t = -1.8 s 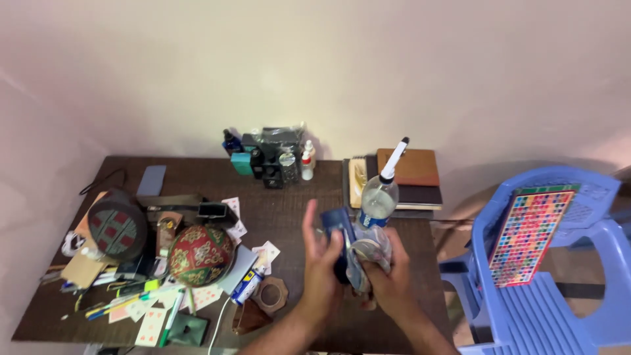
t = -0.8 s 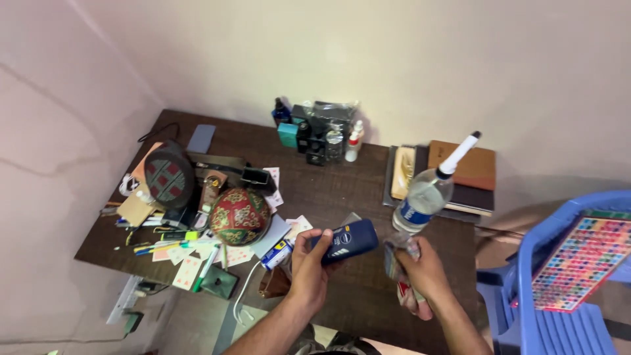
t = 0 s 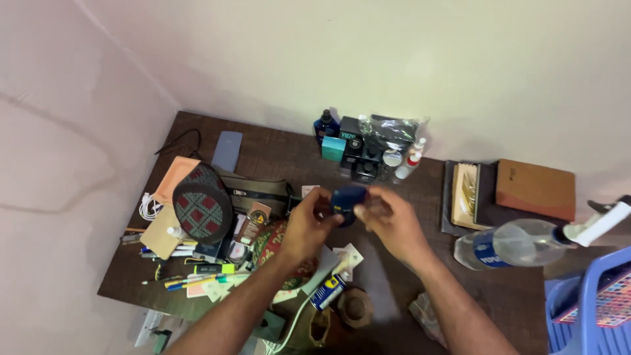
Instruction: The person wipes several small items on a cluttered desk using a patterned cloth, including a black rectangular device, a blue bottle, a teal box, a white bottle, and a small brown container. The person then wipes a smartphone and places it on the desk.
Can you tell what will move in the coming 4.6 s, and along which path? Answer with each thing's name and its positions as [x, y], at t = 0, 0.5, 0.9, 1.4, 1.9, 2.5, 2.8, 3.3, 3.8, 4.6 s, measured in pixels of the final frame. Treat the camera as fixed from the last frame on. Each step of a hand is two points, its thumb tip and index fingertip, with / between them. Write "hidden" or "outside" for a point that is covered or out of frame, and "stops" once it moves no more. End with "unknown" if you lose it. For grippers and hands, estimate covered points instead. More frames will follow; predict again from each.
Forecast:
dark blue deodorant bottle: [347, 202] [321, 142] [330, 146] [331, 148] [332, 146] [325, 152] stops
patterned cloth: [426, 318] [426, 318] [426, 318] [426, 318] [426, 318] [426, 318] [426, 318] [426, 318] [426, 318] [425, 300]
small black rectangular box: [304, 199] [304, 199] [304, 199] [304, 199] [304, 199] [307, 203] [320, 207] [370, 240] [358, 228] [358, 228]
octagonal wooden holder with round opening: [355, 308] [355, 308] [355, 308] [355, 308] [355, 308] [355, 308] [355, 308] [355, 308] [350, 288] [384, 300]
left hand: [344, 218]/[336, 203] [319, 154]/[317, 139] [323, 159]/[326, 147] [329, 160]/[329, 150] [328, 158]/[325, 146] [291, 184]/[292, 179] [294, 196]/[297, 192] [315, 224]/[316, 220] [346, 301]/[350, 273] [388, 324]/[389, 270]
right hand: [360, 214]/[368, 190] [333, 150]/[336, 139] [335, 151]/[334, 142] [341, 153]/[339, 149] [342, 155]/[340, 146] [309, 222]/[308, 192] [322, 225]/[324, 197] [365, 260]/[379, 230] [437, 292]/[485, 268] [432, 305]/[433, 270]

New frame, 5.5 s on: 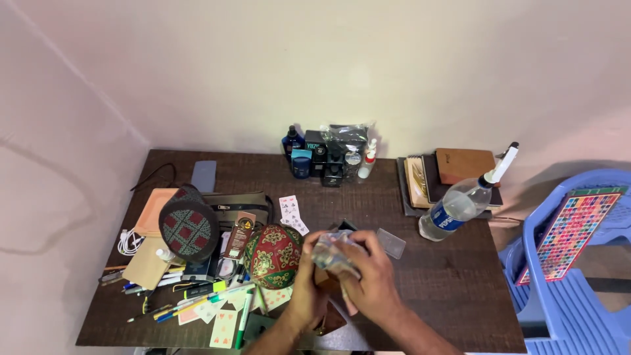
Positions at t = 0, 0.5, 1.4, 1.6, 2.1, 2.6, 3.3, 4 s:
patterned cloth: [334, 256] [351, 257] [383, 232] [374, 247] [406, 230] [399, 232] [413, 225] [391, 228]
octagonal wooden holder with round opening: [324, 276] [309, 248] [349, 245] [345, 233] [367, 237] [363, 238] [378, 226] [368, 238]
left hand: [306, 249]/[330, 236] [312, 245]/[306, 226] [346, 253]/[333, 241] [327, 245]/[345, 261] [366, 262]/[345, 211] [388, 278]/[355, 204] [401, 275]/[366, 195] [383, 257]/[363, 208]
right hand: [338, 268]/[334, 243] [349, 263]/[348, 251] [381, 230]/[387, 236] [363, 254]/[380, 252] [404, 228]/[396, 206] [393, 228]/[391, 218] [408, 226]/[405, 207] [386, 244]/[395, 214]

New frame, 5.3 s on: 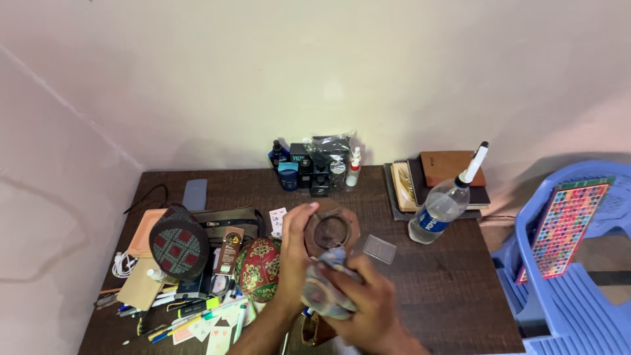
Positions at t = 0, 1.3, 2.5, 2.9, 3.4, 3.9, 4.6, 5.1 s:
patterned cloth: [328, 284] [367, 245] [401, 289] [401, 304] [402, 304] [402, 304] [402, 304] [393, 307]
octagonal wooden holder with round opening: [331, 232] [343, 263] [379, 271] [399, 268] [384, 224] [380, 188] [374, 201] [376, 198]
left hand: [335, 247]/[317, 204] [373, 307]/[353, 237] [401, 291]/[361, 242] [410, 277]/[383, 255] [396, 225]/[363, 210] [371, 200]/[362, 196] [364, 214]/[359, 208] [343, 300]/[340, 292]
right hand: [316, 303]/[320, 268] [356, 251]/[358, 232] [395, 288]/[398, 273] [404, 306]/[402, 279] [399, 240]/[398, 219] [392, 197]/[395, 195] [382, 214]/[394, 211] [389, 279]/[393, 264]

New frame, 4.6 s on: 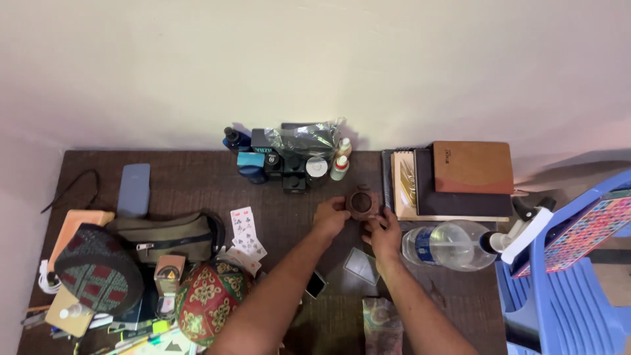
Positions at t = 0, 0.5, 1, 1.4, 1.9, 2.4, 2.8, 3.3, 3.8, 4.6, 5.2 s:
patterned cloth: [382, 326] [370, 332] [373, 314] [382, 346] [418, 320] [432, 338] [439, 334] [424, 336] [399, 326] [434, 354] outside
brown carved wooden cup: hidden hidden [311, 353] outside outside outside outside outside outside [367, 342] outside
left hand: [349, 213]/[343, 200] [309, 345]/[305, 333] outside/[306, 332] [356, 313]/[362, 298] outside/[405, 332] [400, 338]/[401, 329] [398, 354]/[401, 320] outside/[415, 322] [347, 309]/[383, 307] [320, 304]/[344, 279] [357, 326]/[357, 288]
right hand: [371, 216]/[386, 209] [368, 310]/[376, 289] [380, 329]/[371, 307] outside/[389, 338] [439, 338]/[415, 332] [438, 346]/[431, 321] [447, 323]/[431, 319] [423, 327]/[408, 313] [383, 344]/[416, 303] outside/[449, 333] outside/[370, 349]

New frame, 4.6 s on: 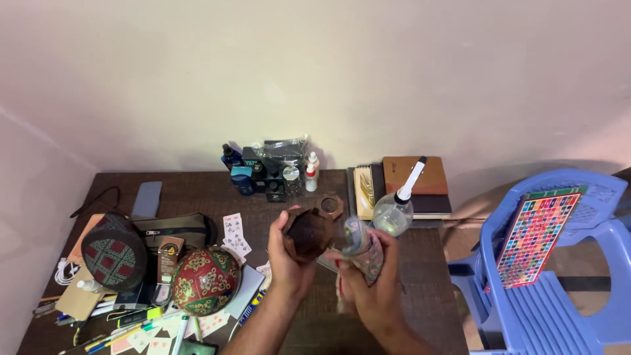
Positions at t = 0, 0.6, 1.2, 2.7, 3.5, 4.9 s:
patterned cloth: [359, 251] [334, 272] [375, 246] [335, 303] [357, 305] [357, 305]
brown carved wooden cup: [309, 235] [310, 231] [313, 234] [298, 246] [337, 215] [345, 203]
left hand: [281, 219]/[299, 209] [303, 227]/[306, 208] [288, 220]/[303, 209] [281, 234]/[295, 226] [322, 207]/[324, 206] [334, 211]/[336, 190]
right hand: [344, 267]/[368, 235] [333, 283]/[318, 259] [371, 263]/[377, 246] [340, 301]/[341, 283] [329, 221]/[345, 210] [337, 208]/[359, 201]

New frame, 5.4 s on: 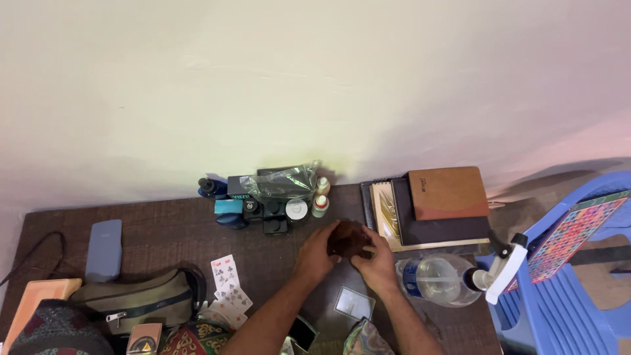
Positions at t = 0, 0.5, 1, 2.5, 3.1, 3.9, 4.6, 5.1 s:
brown carved wooden cup: [347, 239] [347, 241] [348, 239] [346, 238] [347, 238] [348, 235] [351, 226] [350, 220]
left hand: [338, 258]/[337, 220] [337, 264]/[336, 230] [338, 262]/[335, 227] [334, 248]/[337, 225] [336, 251]/[335, 220] [340, 251]/[339, 217] [340, 246]/[339, 211] [340, 226]/[354, 203]
right hand: [351, 257]/[363, 227] [364, 262]/[363, 231] [356, 260]/[365, 231] [351, 256]/[359, 226] [342, 253]/[359, 225] [342, 250]/[360, 222] [352, 235]/[367, 233] [349, 227]/[359, 216]

